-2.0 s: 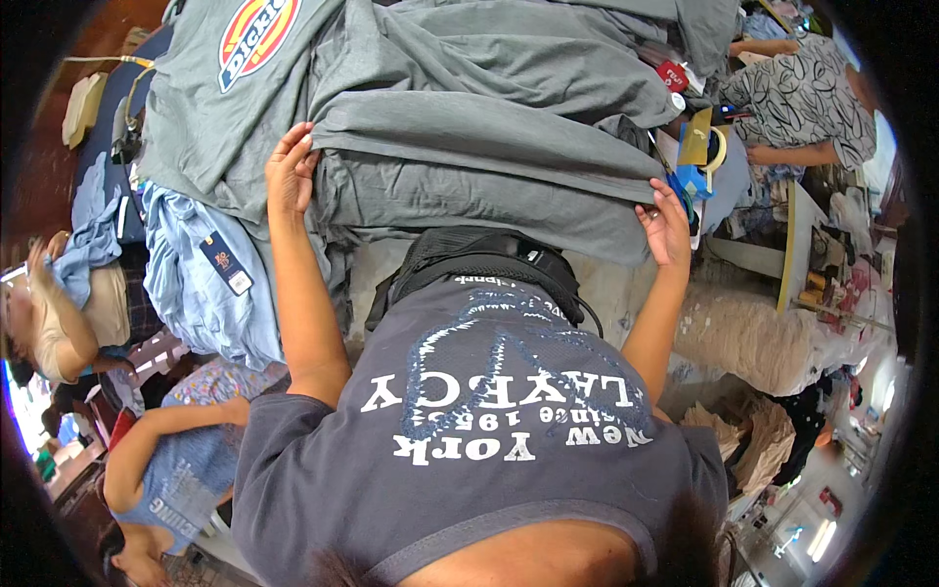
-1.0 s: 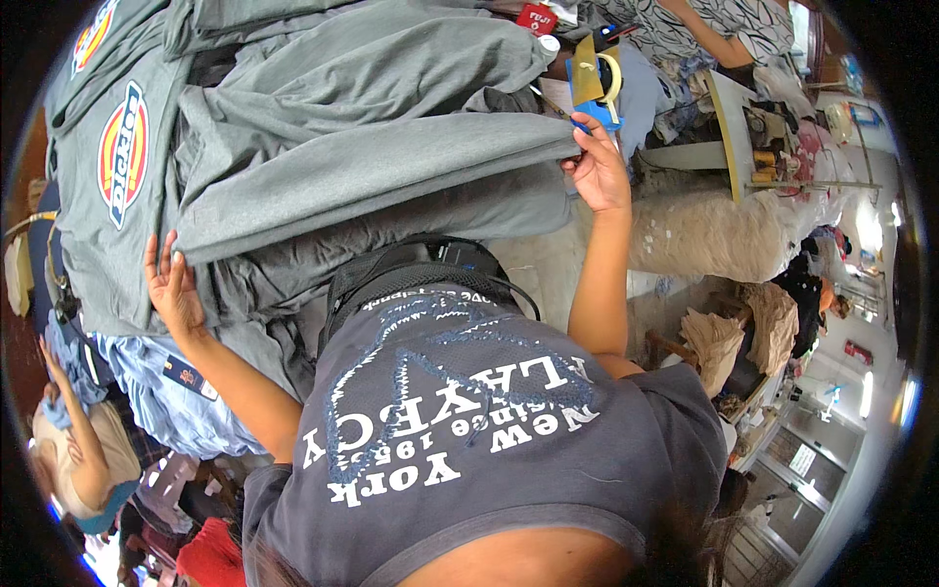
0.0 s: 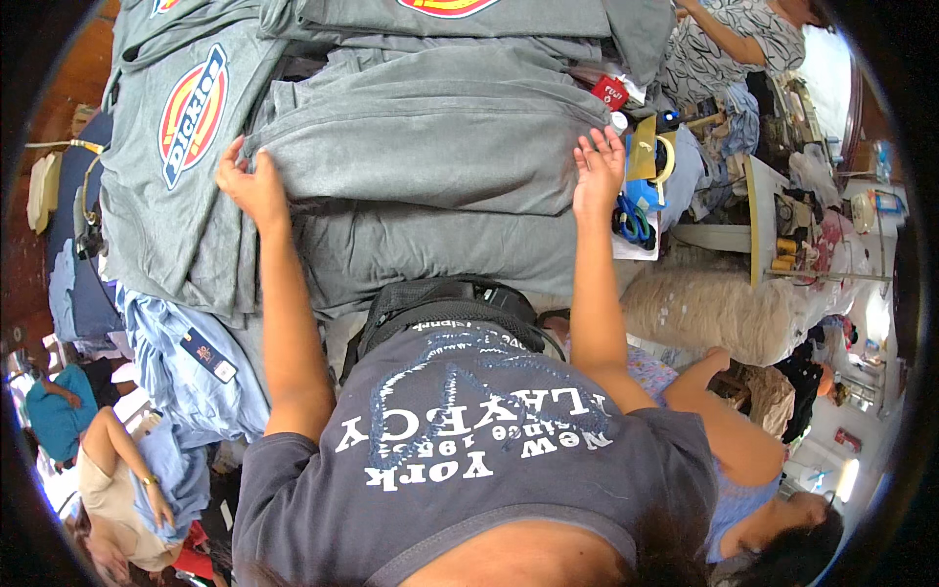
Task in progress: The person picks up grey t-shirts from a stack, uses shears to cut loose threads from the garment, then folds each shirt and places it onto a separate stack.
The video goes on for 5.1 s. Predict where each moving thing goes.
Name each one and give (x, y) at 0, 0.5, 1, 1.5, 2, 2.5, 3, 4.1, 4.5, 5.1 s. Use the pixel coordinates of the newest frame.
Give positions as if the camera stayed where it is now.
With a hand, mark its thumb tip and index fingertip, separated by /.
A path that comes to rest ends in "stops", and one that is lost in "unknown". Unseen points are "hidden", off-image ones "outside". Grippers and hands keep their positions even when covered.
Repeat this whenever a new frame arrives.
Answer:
grey t-shirt: (425, 147) (435, 149) (418, 148) (422, 145) (425, 133) (408, 127) (383, 141) (377, 143) (375, 140) (366, 130)
blue-handled scissors: (631, 217) (631, 217) (631, 217) (631, 217) (631, 217) (631, 217) (622, 197) (525, 249) (520, 242) (516, 234)
left hand: (261, 149)/(242, 142) (438, 137)/(432, 107) (433, 139)/(419, 101) (353, 144)/(333, 101) (313, 161)/(295, 145) (507, 235)/(497, 245) (451, 225)/(458, 213) (474, 204)/(471, 184) (475, 205)/(473, 184) (467, 198)/(459, 173)
right hand: (590, 149)/(607, 131) (506, 132)/(508, 111) (509, 131)/(511, 110) (518, 122)/(519, 94) (523, 107)/(530, 85) (366, 3)/outside (629, 203)/(634, 184) (508, 278)/(533, 242) (503, 269)/(528, 229) (503, 268)/(531, 231)

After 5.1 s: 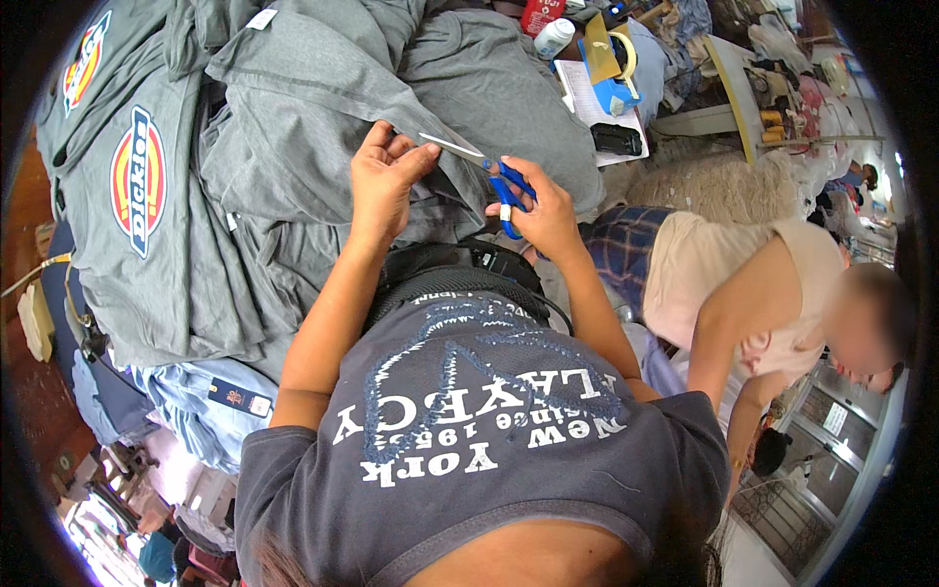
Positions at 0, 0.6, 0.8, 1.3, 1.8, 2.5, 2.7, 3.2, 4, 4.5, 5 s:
grey t-shirt: (308, 120) (306, 117) (305, 116) (303, 115) (303, 115) (300, 117) (299, 117) (296, 117) (301, 119) (305, 109) (323, 103)
blue-handled scissors: (494, 169) (489, 165) (487, 164) (482, 157) (473, 149) (471, 146) (472, 147) (454, 141) (450, 135) (577, 89) hidden
left hand: (433, 149)/(417, 128) (430, 139)/(417, 115) (421, 132)/(407, 110) (425, 133)/(410, 112) (415, 131)/(396, 101) (414, 127)/(394, 103) (396, 121)/(382, 108) (395, 127)/(384, 104) (400, 126)/(391, 108) (383, 119)/(382, 113) (503, 129)/(490, 98)
right hand: (494, 208)/(510, 162) (491, 203)/(505, 159) (488, 204)/(503, 162) (485, 197)/(499, 153) (472, 190)/(490, 142) (482, 186)/(489, 143) (481, 187)/(491, 143) (460, 183)/(473, 132) (461, 175)/(472, 127) (581, 120)/(593, 88) (498, 64)/(503, 44)

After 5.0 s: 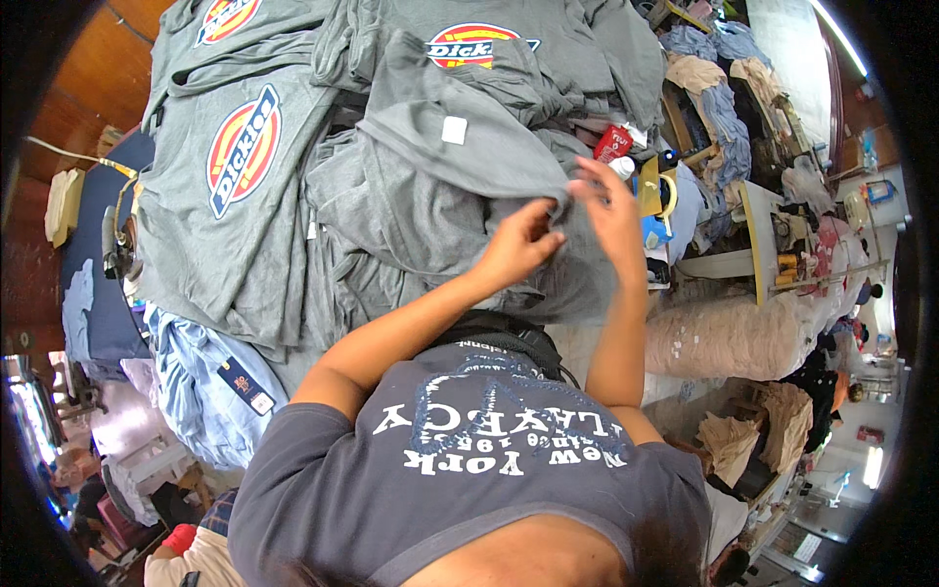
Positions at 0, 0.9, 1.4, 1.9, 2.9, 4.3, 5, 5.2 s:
grey t-shirt: (433, 169) (440, 168) (448, 176) (434, 178) (427, 170) (433, 173) (464, 179) (478, 192)
blue-handled scissors: hidden hidden (617, 228) (623, 225) (501, 239) (633, 211) (629, 233) (629, 233)
left hand: (565, 238)/(561, 211) (455, 185)/(451, 175) (451, 218)/(417, 177) (455, 213)/(438, 197) (457, 214)/(438, 187) (463, 220)/(445, 188) (456, 185)/(472, 167) (464, 178)/(465, 168)
right hand: (577, 186)/(582, 170) (571, 263)/(567, 250) (627, 239)/(630, 224) (624, 245)/(634, 217) (503, 275)/(513, 236) (626, 234)/(638, 210) (483, 220)/(493, 199) (515, 205)/(514, 189)

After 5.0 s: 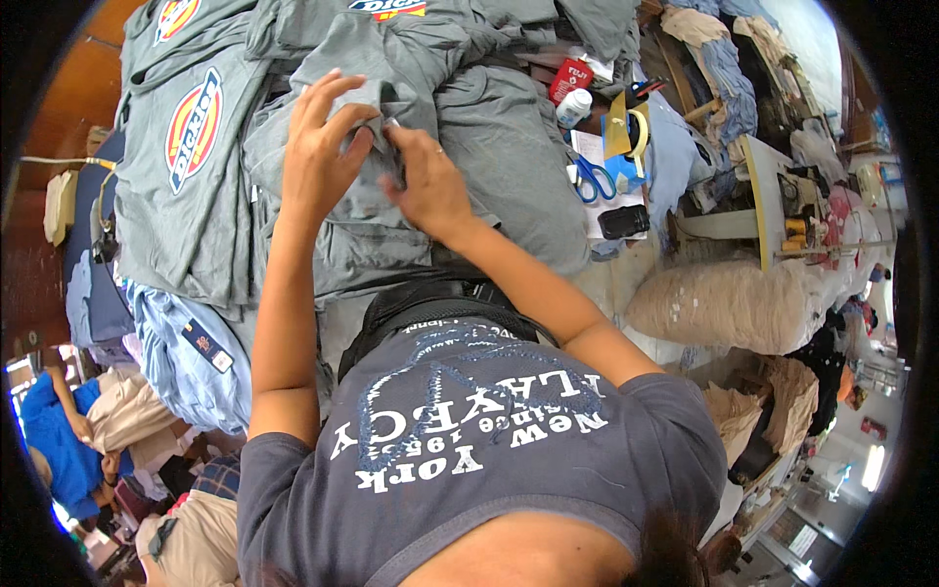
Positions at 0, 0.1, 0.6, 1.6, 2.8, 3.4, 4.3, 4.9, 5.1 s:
grey t-shirt: (367, 125) (383, 136) (409, 128) (399, 126) (348, 138) (352, 151) (339, 146) (362, 161) (428, 150)
small piece of masking tape: hidden hidden hidden (639, 163) (409, 202) (429, 193) (402, 197) hidden hidden
left hand: (353, 131)/(365, 111) (362, 124)/(363, 113) (407, 133)/(414, 142) (403, 137)/(416, 139) (339, 170)/(334, 179) (361, 194)/(379, 196) (356, 198)/(380, 196) (442, 315)/(450, 302) (318, 192)/(331, 179)
right hand: (397, 164)/(407, 141) (430, 145)/(429, 128) (521, 117)/(507, 126) (648, 170)/(640, 170) (434, 217)/(406, 193) (434, 211)/(432, 190) (399, 202)/(423, 173) (425, 104)/(440, 95) (548, 108)/(539, 107)

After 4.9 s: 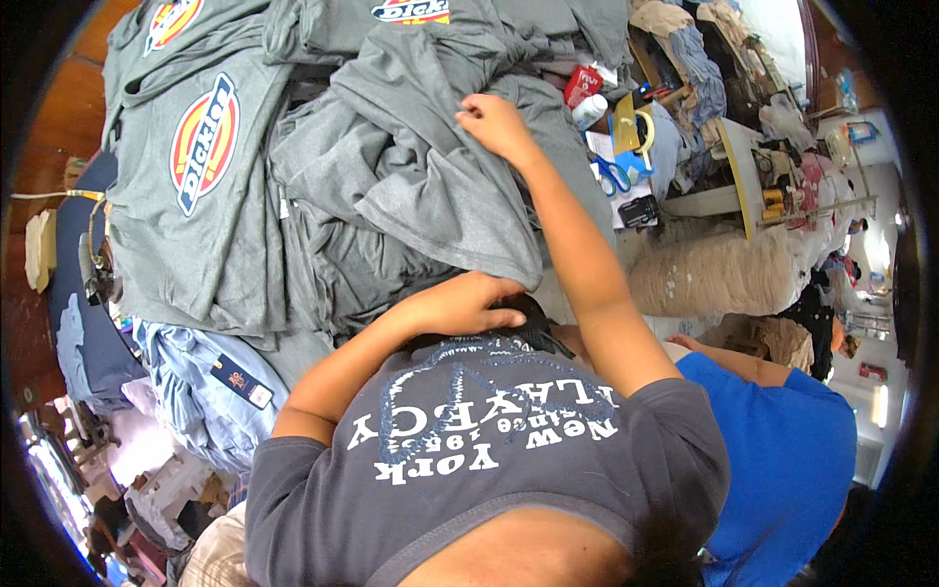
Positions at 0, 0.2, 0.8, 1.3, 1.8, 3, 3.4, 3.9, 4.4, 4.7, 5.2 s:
grey t-shirt: (411, 169) (464, 157) (469, 149) (487, 164) (551, 146) (445, 144) (358, 103) (420, 19) (297, 146) (315, 123) (449, 6)
left hand: (517, 310)/(516, 298) (379, 200)/(387, 187) (308, 209)/(291, 211) (381, 204)/(366, 185) (446, 165)/(396, 142) (241, 70)/(237, 54) (148, 56)/(145, 30) (89, 79)/(95, 56) outside outside outside
right hand: (462, 112)/(470, 103) (578, 115)/(566, 114) (601, 132)/(598, 124) (661, 101)/(655, 83) (810, 50)/(808, 31) outside outside outside/(736, 5) outside outside (572, 178)/(563, 123)

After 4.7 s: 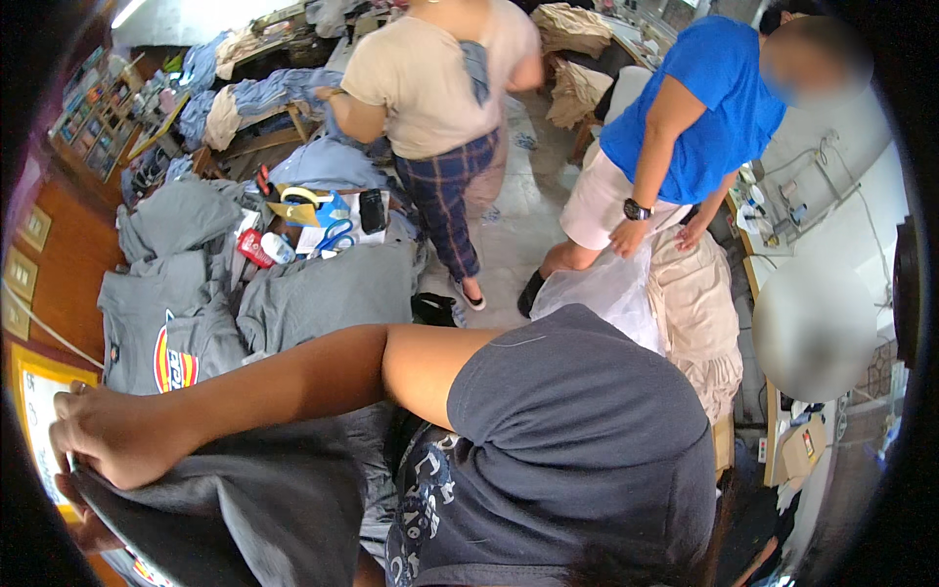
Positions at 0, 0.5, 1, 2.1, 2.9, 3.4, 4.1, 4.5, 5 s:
grey t-shirt: (242, 506) (163, 420) (248, 240) (281, 420) (314, 410) (348, 368) (382, 387) (383, 404) (381, 434)
left hand: (117, 456)/(109, 445) (72, 429)/(74, 434) (121, 250)/(102, 228) (341, 410)/(330, 400) (382, 452)/(373, 457) (377, 457)/(363, 456) (347, 550)/(329, 543) (368, 548)/(357, 542) outside
right hand: (87, 473)/(81, 473) (256, 397)/(237, 363) (248, 105)/(248, 85) (256, 300)/(253, 286) (276, 333)/(272, 316) (345, 239)/(341, 218) (370, 240)/(362, 244) (402, 323)/(388, 300) (258, 263)/(267, 254)

